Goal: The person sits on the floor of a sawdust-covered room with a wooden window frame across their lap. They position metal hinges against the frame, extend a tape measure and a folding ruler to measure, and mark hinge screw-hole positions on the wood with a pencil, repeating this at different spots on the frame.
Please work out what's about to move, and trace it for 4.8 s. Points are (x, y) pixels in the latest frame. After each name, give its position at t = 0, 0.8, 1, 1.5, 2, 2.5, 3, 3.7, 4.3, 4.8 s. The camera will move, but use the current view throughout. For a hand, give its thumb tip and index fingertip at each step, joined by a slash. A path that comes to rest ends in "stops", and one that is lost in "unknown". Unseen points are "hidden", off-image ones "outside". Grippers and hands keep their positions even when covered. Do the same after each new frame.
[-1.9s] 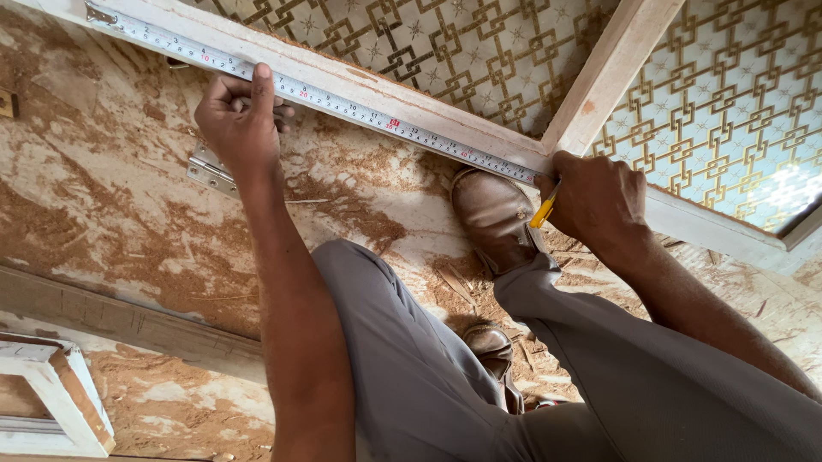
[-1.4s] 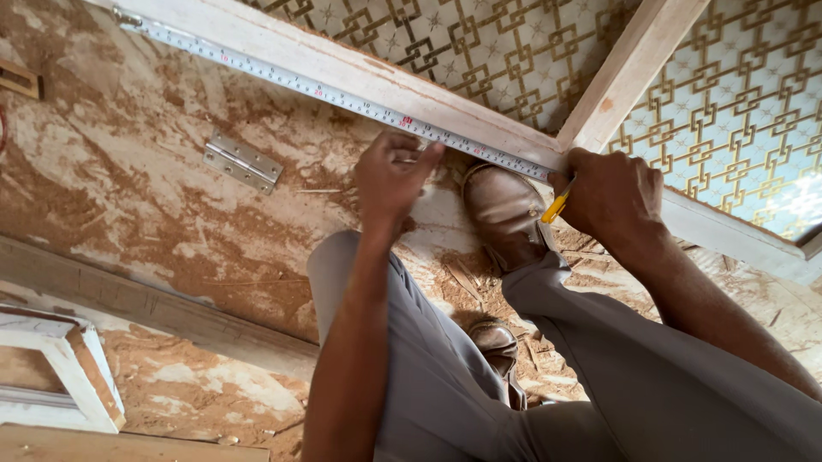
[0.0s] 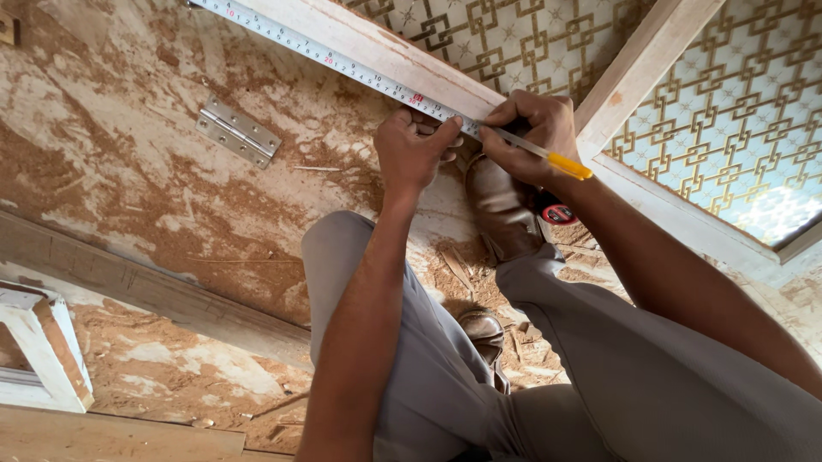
red and black tape measure: (555, 212) (555, 212) (555, 211) (556, 211) (554, 210) (554, 212) (542, 205) (377, 187) (268, 147) (268, 147)
pen with yellow cap: (542, 153) (544, 145) (545, 145) (545, 143) (541, 144) (547, 140) (565, 240) (378, 179) (367, 169) (503, 217)
steel hinge: (239, 132) (239, 132) (239, 132) (239, 132) (239, 132) (239, 132) (239, 132) (239, 132) (225, 165) (273, 226)
left hand: (457, 118)/(444, 118) (457, 118)/(444, 119) (458, 119)/(445, 120) (458, 118)/(444, 120) (458, 119)/(445, 120) (457, 117)/(444, 119) (433, 204)/(430, 204) (252, 117)/(234, 121) (273, 162)/(240, 162) (281, 193)/(254, 187)
right hand: (486, 130)/(498, 123) (487, 125)/(499, 121) (488, 127)/(500, 123) (488, 126)/(502, 123) (486, 123)/(498, 122) (490, 113)/(500, 113) (530, 216)/(547, 193) (337, 145)/(350, 143) (322, 139)/(312, 121) (459, 181)/(451, 176)

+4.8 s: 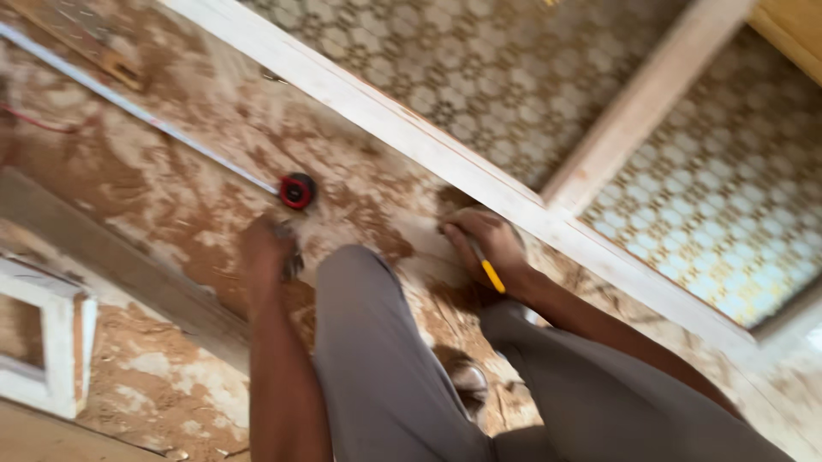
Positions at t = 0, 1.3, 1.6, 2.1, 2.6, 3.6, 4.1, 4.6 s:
pen with yellow cap: (483, 263) (533, 212) (535, 214) (534, 208) (534, 210) (535, 211) (554, 195) (547, 184)
steel hinge: (290, 249) (481, 202) (480, 194) (476, 189) (474, 189) (475, 188) (484, 195) (490, 195)
left hand: (302, 230)/(280, 223) (482, 201)/(482, 205) (502, 195)/(496, 211) (488, 181)/(490, 200) (487, 183)/(494, 197) (489, 183)/(492, 198) stops
right hand: (448, 228)/(442, 224) (505, 196)/(513, 194) (509, 196)/(517, 194) (501, 192)/(513, 193) (501, 192)/(514, 194) (504, 194)/(517, 197) (517, 179)/(519, 164) (508, 169)/(506, 168)

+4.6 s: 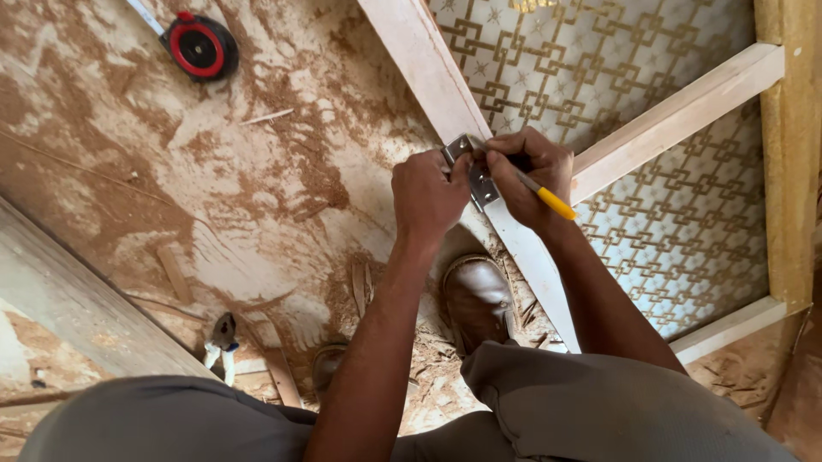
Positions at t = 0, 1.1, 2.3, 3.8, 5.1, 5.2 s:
pen with yellow cap: (529, 184) (542, 126) (566, 232) (591, 249) (589, 406) (587, 384)
steel hinge: (473, 172) (478, 168) (474, 169) (470, 168) (479, 319) (479, 325)
left hand: (467, 156)/(459, 174) (475, 153)/(467, 162) (472, 151)/(456, 173) (466, 151)/(453, 171) (489, 308)/(472, 306) (484, 315)/(467, 312)
right hand: (494, 150)/(491, 147) (486, 141)/(484, 126) (512, 206)/(516, 200) (542, 221)/(541, 216) (600, 389)/(599, 390) (590, 367)/(591, 381)

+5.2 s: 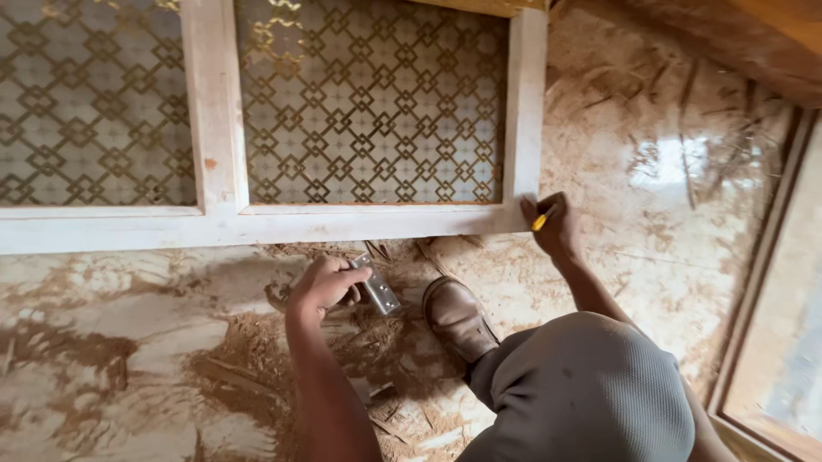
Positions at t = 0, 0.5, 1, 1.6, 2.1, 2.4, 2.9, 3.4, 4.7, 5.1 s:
pen with yellow cap: (543, 218) (512, 240) (478, 249) (480, 266) (478, 268) (480, 268) (486, 255) (487, 223) (416, 196) (448, 172)
steel hinge: (376, 286) (376, 293) (407, 275) (411, 250) (413, 251) (415, 252) (420, 243) (422, 238) (426, 237) (399, 237)
left hand: (367, 276)/(358, 288) (369, 284)/(361, 293) (395, 271)/(391, 277) (403, 250)/(408, 255) (405, 250)/(410, 257) (408, 251)/(411, 255) (412, 243)/(419, 251) (416, 236)/(423, 244) (420, 234)/(424, 240) (387, 233)/(397, 249)
right hand: (527, 206)/(544, 212) (488, 224)/(502, 233) (447, 230)/(458, 235) (448, 251)/(460, 248) (446, 252)/(459, 251) (448, 252)/(459, 251) (451, 243)/(462, 243) (449, 216)/(430, 209) (399, 220)/(397, 216) (412, 191)/(412, 187)

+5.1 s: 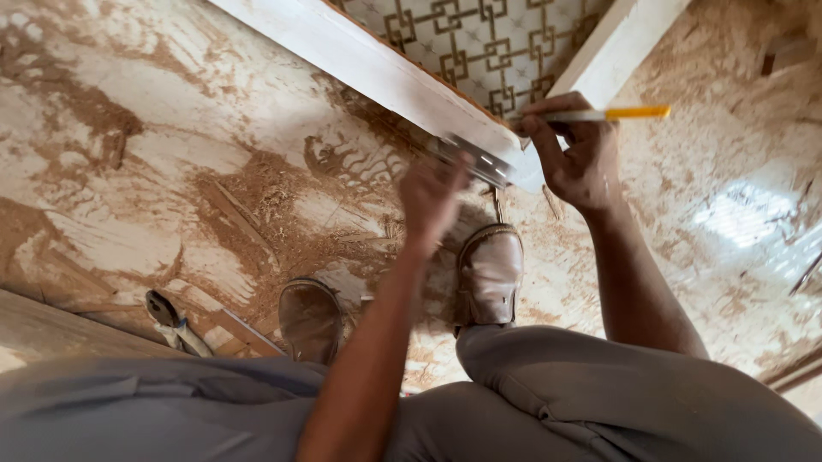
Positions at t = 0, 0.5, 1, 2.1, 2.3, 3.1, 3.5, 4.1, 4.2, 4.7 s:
pen with yellow cap: (597, 115) (549, 170) (541, 167) (487, 62) (463, 74) (440, 67) (459, 55) (451, 70) (472, 45) (553, 133)
steel hinge: (475, 160) (442, 134) (443, 137) (456, 132) (456, 138) (455, 142) (454, 133) (451, 141) (451, 131) (448, 133)
left hand: (466, 148)/(465, 172) (429, 126)/(431, 140) (432, 130)/(434, 143) (447, 120)/(448, 130) (445, 121)/(447, 135) (441, 123)/(447, 139) (444, 122)/(448, 134) (441, 123)/(445, 135) stops
right hand: (533, 116)/(536, 110) (496, 144)/(498, 135) (486, 144)/(496, 131) (432, 104)/(429, 94) (419, 111)/(422, 101) (416, 110)/(421, 104) (428, 90)/(432, 88) (419, 95)/(423, 94) (427, 77)/(428, 79) (497, 150)/(500, 140)

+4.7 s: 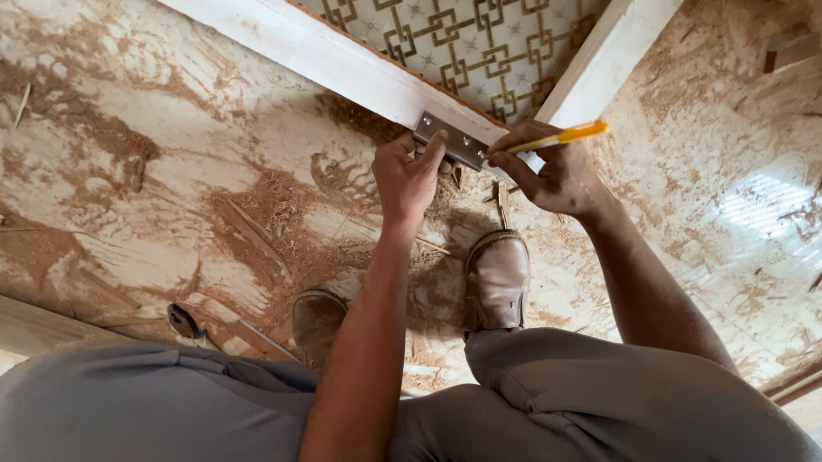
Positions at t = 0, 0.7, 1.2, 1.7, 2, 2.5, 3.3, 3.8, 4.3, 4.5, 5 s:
pen with yellow cap: (552, 140) (548, 154) (554, 150) (526, 174) (473, 130) (438, 157) (508, 374) (467, 379) (426, 384) (461, 412) (632, 321)
steel hinge: (451, 142) (449, 141) (451, 139) (395, 213) (372, 173) (270, 95) outside outside outside outside outside
wooden window frame with patterned glass: (430, 45) (430, 45) (430, 45) (430, 45) (430, 45) outside hidden hidden hidden hidden hidden
left hand: (441, 136)/(444, 147) (440, 133)/(443, 141) (439, 132)/(444, 141) (394, 200)/(386, 200) (357, 168)/(362, 132) (290, 64)/(281, 56) unknown
right hand: (498, 158)/(500, 149) (491, 164)/(526, 134) (500, 158)/(505, 151) (513, 162)/(523, 147) (451, 134)/(469, 107) (429, 162)/(431, 120) (394, 348)/(421, 249) (363, 376)/(487, 341) (278, 406)/(452, 366) (271, 419)/(450, 361) (475, 240)/(470, 239)

